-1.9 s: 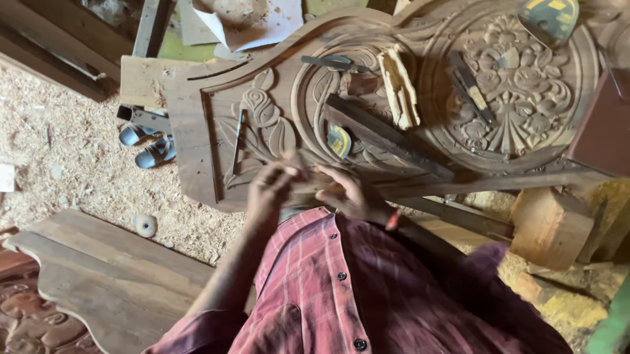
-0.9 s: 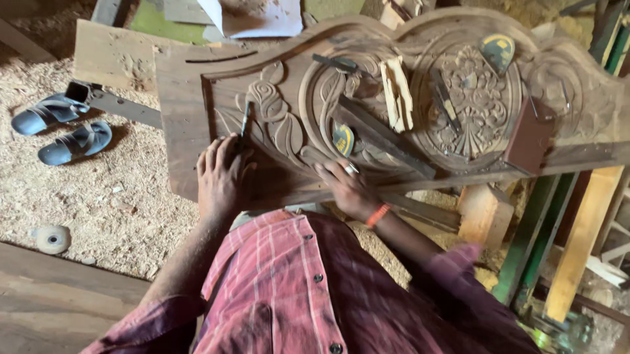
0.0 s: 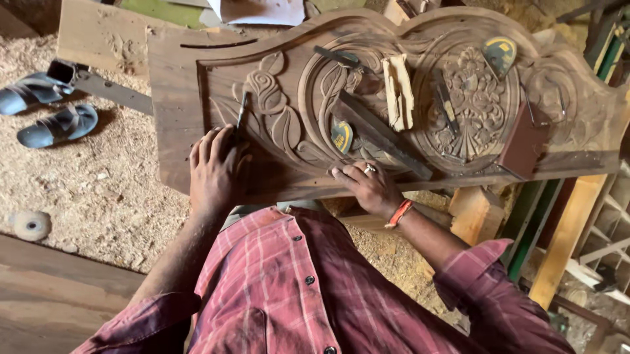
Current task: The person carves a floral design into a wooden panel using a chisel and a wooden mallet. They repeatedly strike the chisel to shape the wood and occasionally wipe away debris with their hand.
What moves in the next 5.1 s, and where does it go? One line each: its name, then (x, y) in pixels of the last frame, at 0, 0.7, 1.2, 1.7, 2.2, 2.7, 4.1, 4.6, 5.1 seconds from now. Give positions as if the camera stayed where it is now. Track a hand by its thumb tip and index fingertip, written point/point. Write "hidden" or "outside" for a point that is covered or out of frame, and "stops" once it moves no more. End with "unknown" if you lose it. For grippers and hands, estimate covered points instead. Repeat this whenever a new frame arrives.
thin metal chisel: (241, 114) (241, 114) (241, 114) (241, 114) (241, 114) (241, 114) (241, 114) (234, 106) (216, 199)
dark wooden mallet: (382, 134) (382, 134) (382, 134) (382, 134) (382, 134) (382, 134) (382, 134) (367, 131) (390, 128)
small folded sandpaper piece: (332, 172) (320, 173) (338, 178) (276, 156) (276, 123) (277, 134) (365, 78) stops
left hand: (251, 156)/(246, 140) (252, 159)/(246, 143) (246, 154)/(233, 133) (230, 150)/(215, 131) (233, 151)/(220, 131) (234, 150)/(221, 131) (235, 143)/(227, 144) (248, 127)/(244, 119) (224, 201)/(211, 189)
right hand: (348, 177)/(330, 168) (321, 188)/(321, 171) (336, 178)/(341, 176) (286, 162)/(293, 161) (274, 131)/(289, 134) (276, 129)/(293, 133) (381, 151)/(399, 129) (379, 167)/(379, 157) (397, 166)/(401, 162)

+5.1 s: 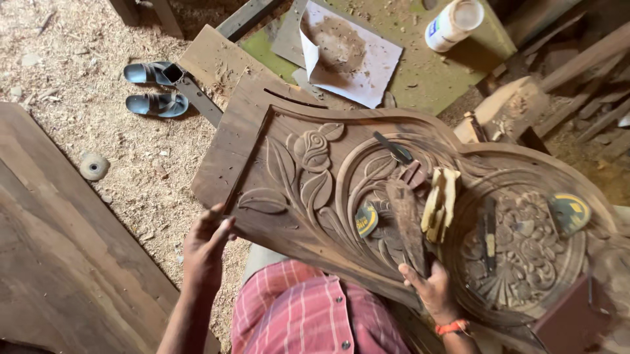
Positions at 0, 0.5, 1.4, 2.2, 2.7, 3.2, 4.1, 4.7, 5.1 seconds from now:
thin metal chisel: (219, 218) (187, 218) (279, 160) (295, 146) (295, 147) (288, 149) (299, 156) (299, 138) (301, 138)
dark wooden mallet: (409, 226) (402, 218) (378, 208) (272, 150) (286, 139) (271, 150) (279, 155) (319, 145) (307, 147)
left hand: (225, 222)/(220, 206) (213, 230)/(207, 218) (299, 162)/(289, 157) (309, 157)/(296, 155) (311, 159)/(298, 157) (312, 159)/(296, 149) (313, 157)/(301, 153) stops
right hand: (401, 265)/(407, 262) (403, 269)/(410, 260) (394, 253)/(399, 242) (351, 160)/(342, 116) (338, 141)/(324, 101) (332, 152)/(320, 113) (355, 149)/(322, 125) (355, 142)/(346, 117) (347, 140)/(333, 110)

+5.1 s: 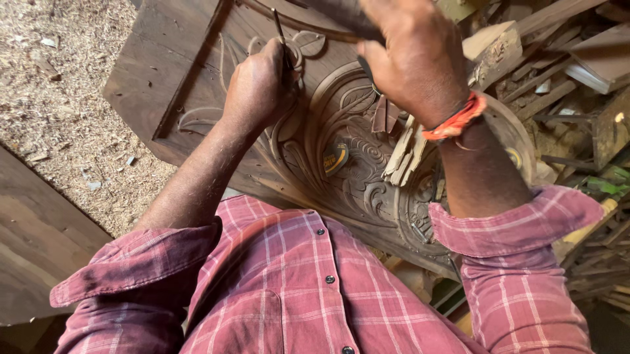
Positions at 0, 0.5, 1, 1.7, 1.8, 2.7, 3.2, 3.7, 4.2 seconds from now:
thin metal chisel: (282, 39) (283, 39) (286, 38) (293, 40) (297, 41) (298, 39) (302, 40) (304, 38) (308, 43)
dark wooden mallet: (349, 15) (351, 18) (349, 21) (347, 25) (358, 23) (410, 23) (362, 36) (416, 33) (359, 36)
left hand: (295, 69)/(280, 62) (294, 67)/(280, 61) (292, 64)/(283, 63) (295, 64)/(286, 59) (294, 67)/(286, 59) (295, 74)/(289, 60) (295, 73)/(288, 60) (297, 73)/(292, 62) (298, 71)/(294, 62)
right hand: (362, 41)/outside (375, 54)/(371, 5) unknown

